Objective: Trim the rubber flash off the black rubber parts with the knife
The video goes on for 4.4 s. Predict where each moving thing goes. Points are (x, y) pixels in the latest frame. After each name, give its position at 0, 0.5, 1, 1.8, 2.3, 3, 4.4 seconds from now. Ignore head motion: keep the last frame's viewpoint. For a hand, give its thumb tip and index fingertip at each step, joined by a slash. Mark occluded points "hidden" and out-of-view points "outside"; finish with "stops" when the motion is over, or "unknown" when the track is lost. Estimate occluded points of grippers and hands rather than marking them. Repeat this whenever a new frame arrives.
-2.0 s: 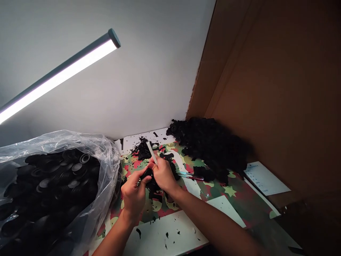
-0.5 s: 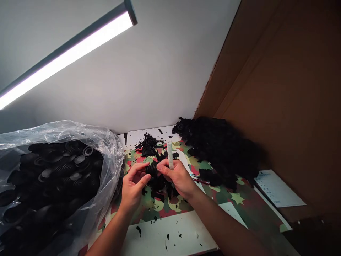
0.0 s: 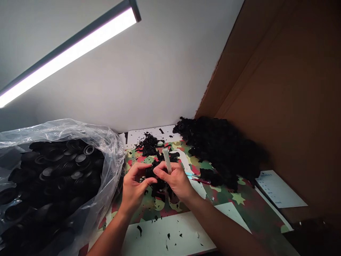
white-handled knife: (167, 161) (181, 153) (187, 185) (182, 190) (187, 172) (183, 191) (177, 195)
stack of black rubber caps: (150, 171) (147, 174) (148, 176) (146, 176) (147, 177) (144, 178) (143, 178)
left hand: (157, 177)/(150, 167) (151, 176)/(149, 175) (152, 176)/(151, 174) (153, 175)/(152, 174) (155, 178)/(153, 177) (153, 177)/(152, 177) (149, 178)/(151, 176)
right hand: (153, 169)/(156, 176) (167, 157)/(158, 171) (158, 178)/(159, 181) (158, 175)/(155, 181) (165, 161)/(163, 166) (156, 180)/(157, 185) (155, 181)/(151, 183)

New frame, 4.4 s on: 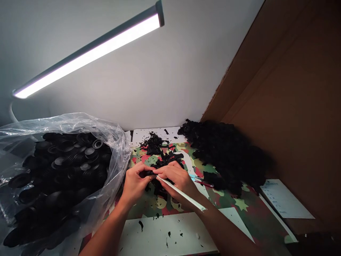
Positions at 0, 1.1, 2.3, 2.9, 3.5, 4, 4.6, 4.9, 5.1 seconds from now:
white-handled knife: (181, 193) (171, 162) (196, 185) (181, 190) (189, 176) (188, 174) (191, 194) (191, 190) (184, 183)
stack of black rubber caps: (148, 174) (155, 169) (150, 174) (149, 174) (151, 175) (152, 171) (155, 172) (153, 173) (155, 179)
left hand: (153, 175)/(155, 173) (153, 172)/(151, 157) (154, 173)/(154, 171) (155, 173)/(155, 173) (158, 178)/(158, 173) (159, 176)/(157, 166) (159, 177)/(154, 167) (158, 174)/(157, 169) (160, 179)/(163, 177)
right hand: (160, 177)/(155, 179) (160, 164)/(159, 170) (170, 170)/(159, 170) (158, 176)/(157, 181) (170, 160)/(167, 164) (170, 158)/(168, 169) (162, 169)/(162, 180) (165, 166)/(167, 181) (166, 164)/(170, 172)

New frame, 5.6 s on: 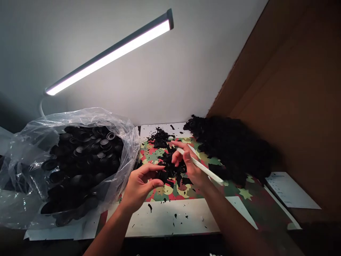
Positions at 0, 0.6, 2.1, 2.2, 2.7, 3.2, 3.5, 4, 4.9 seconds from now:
white-handled knife: (201, 166) (198, 192) (202, 163) (193, 161) (171, 127) (225, 146) (219, 150) (215, 164) (186, 171)
stack of black rubber caps: hidden hidden hidden hidden hidden hidden hidden (191, 138) (161, 157)
clump of black rubber scraps: (172, 166) (172, 166) (172, 166) (175, 160) (173, 140) (172, 136) (166, 134) stops
left hand: (167, 181)/(164, 170) (165, 175)/(161, 174) (88, 143)/(91, 138) (89, 141)/(90, 134) (169, 176)/(174, 163) (165, 128)/(166, 128) (183, 136)/(188, 135) (194, 145)/(191, 139) (166, 160)/(160, 156)
right hand: (182, 150)/(169, 146) (169, 178)/(170, 181) (181, 162)/(186, 168) (176, 163)/(181, 167) (163, 134)/(168, 134) (214, 136)/(207, 136) (211, 143)/(208, 141) (208, 154)/(206, 151) (167, 160)/(165, 161)

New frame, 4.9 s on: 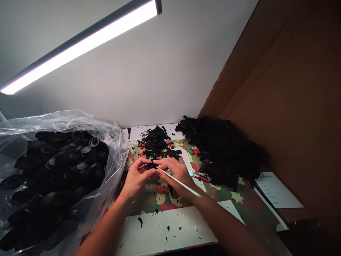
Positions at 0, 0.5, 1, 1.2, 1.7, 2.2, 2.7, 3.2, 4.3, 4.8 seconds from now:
white-handled knife: (178, 182) (180, 165) (171, 166) (164, 177) (161, 178) (172, 156) (167, 171) (174, 164) (192, 157) (181, 184)
stack of black rubber caps: (151, 166) (156, 166) (153, 163) (153, 166) (155, 170) (154, 169) (158, 171) (154, 169) (157, 165) (153, 163)
left hand: (157, 169)/(150, 165) (157, 169)/(152, 165) (154, 164)/(151, 159) (160, 171)/(154, 158) (160, 172)/(161, 167) (159, 172)/(156, 167) (165, 176)/(161, 175) (161, 173)/(157, 166) (156, 168)/(153, 163) (154, 167)/(149, 165)
right hand: (158, 170)/(156, 171) (170, 155)/(169, 158) (164, 160)/(159, 161) (157, 165)/(155, 167) (163, 166)/(161, 170) (169, 155)/(168, 157) (167, 156)/(166, 163) (159, 165)/(161, 173) (181, 150)/(169, 163) (159, 170)/(160, 173)

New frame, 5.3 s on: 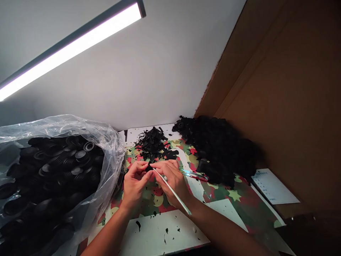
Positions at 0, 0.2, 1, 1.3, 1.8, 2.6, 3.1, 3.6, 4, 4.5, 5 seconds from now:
white-handled knife: (172, 190) (179, 168) (157, 182) (163, 171) (161, 175) (163, 169) (155, 179) (185, 145) (165, 165) (162, 167) (176, 153)
stack of black rubber caps: (149, 168) (153, 168) (151, 170) (152, 172) (152, 171) (152, 171) (149, 172) (153, 176) (150, 174) (152, 177) (153, 178)
left hand: (153, 172)/(148, 172) (152, 173)/(147, 173) (155, 176)/(143, 153) (156, 177)/(143, 152) (160, 175)/(156, 165) (155, 177)/(151, 160) (154, 175)/(154, 168) (152, 175)/(153, 175) (155, 175)/(154, 178) (159, 177)/(155, 183) (159, 177)/(155, 186)
right hand: (157, 168)/(153, 172) (167, 155)/(164, 157) (153, 172)/(149, 163) (157, 162)/(159, 169) (157, 164)/(159, 170) (158, 166)/(154, 165) (160, 168)/(156, 174) (167, 148)/(169, 155) (154, 167)/(154, 169) (157, 164)/(157, 168) (166, 154)/(167, 162)

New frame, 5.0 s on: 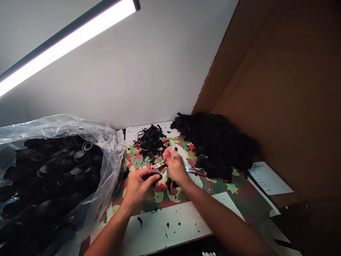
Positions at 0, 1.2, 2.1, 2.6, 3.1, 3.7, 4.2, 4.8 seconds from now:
white-handled knife: (175, 151) (163, 164) (163, 166) (170, 158) (204, 134) (211, 126) (191, 137) (183, 160)
stack of black rubber caps: (153, 176) (149, 168) (147, 167) (148, 168) hidden hidden hidden hidden
black rubber part with flash: hidden hidden hidden hidden hidden hidden (166, 150) (148, 164)
left hand: (159, 174)/(154, 184) (154, 172)/(152, 162) (151, 171)/(143, 157) (152, 172)/(140, 156) unknown
right hand: (165, 152)/(166, 160) (151, 165)/(157, 172) (150, 168)/(153, 173) (152, 166)/(155, 173) (206, 137)/(200, 134) (211, 129)/(217, 132) (171, 144)/(173, 146) (170, 151)/(157, 160)

